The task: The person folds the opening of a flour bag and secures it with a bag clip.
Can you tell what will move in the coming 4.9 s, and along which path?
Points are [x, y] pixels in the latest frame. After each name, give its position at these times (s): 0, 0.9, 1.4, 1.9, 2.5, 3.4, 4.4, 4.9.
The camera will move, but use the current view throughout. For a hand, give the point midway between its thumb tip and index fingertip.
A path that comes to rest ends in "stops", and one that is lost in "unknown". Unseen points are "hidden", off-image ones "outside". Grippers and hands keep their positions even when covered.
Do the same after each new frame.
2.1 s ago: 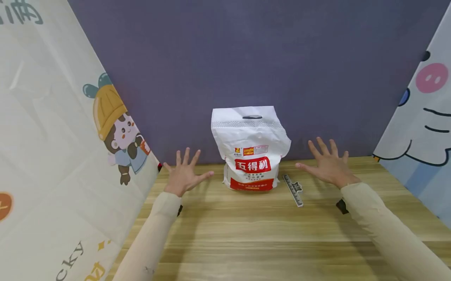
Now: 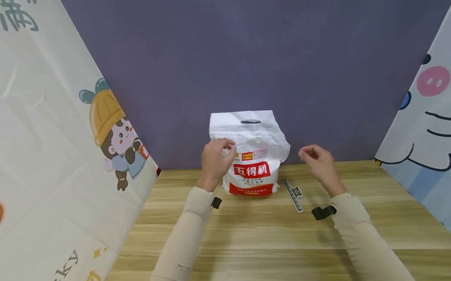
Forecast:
left hand: [236, 146] [257, 141] [265, 134] [269, 125] [267, 114] stops
right hand: [303, 151] [299, 150] [294, 147] [293, 149] [287, 150] [284, 149] stops

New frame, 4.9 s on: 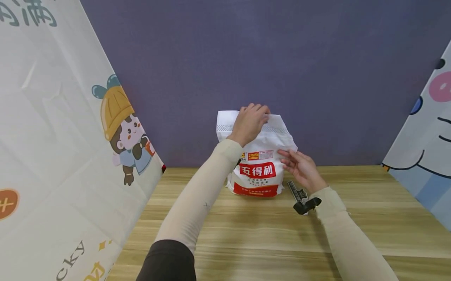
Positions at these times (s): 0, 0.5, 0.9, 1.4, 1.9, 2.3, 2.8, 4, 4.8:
left hand: [272, 115] [271, 115] [270, 115] [270, 116] [276, 124] [276, 125] [272, 127] [269, 126] [268, 126]
right hand: [290, 150] [290, 150] [294, 147] [292, 148] [290, 151] [289, 153] [291, 150] [289, 154] [294, 159]

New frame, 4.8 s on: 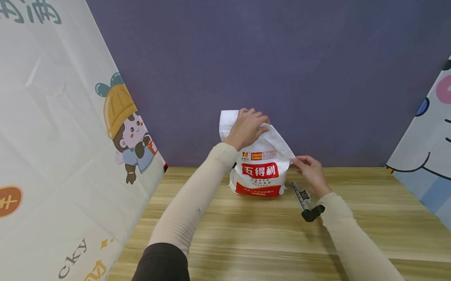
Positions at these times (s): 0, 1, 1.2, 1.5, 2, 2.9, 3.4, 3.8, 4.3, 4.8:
grey and white bag clip: [300, 197] [300, 197] [300, 197] [301, 198] [303, 198] [303, 192] [304, 182] [305, 170] [305, 162] [305, 158]
right hand: [297, 159] [309, 192] [309, 195] [308, 196] [309, 195] [310, 187] [311, 181] [313, 171] [314, 163] [314, 158]

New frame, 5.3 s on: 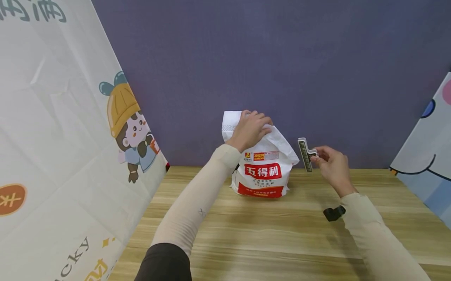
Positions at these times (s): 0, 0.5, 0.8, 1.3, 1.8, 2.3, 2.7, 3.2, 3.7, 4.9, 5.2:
grey and white bag clip: [307, 155] [306, 150] [304, 149] [302, 147] [298, 144] [296, 143] [293, 144] [290, 145] [288, 147] stops
right hand: [315, 154] [315, 150] [314, 148] [311, 145] [307, 143] [305, 141] [304, 142] [300, 142] [297, 142] stops

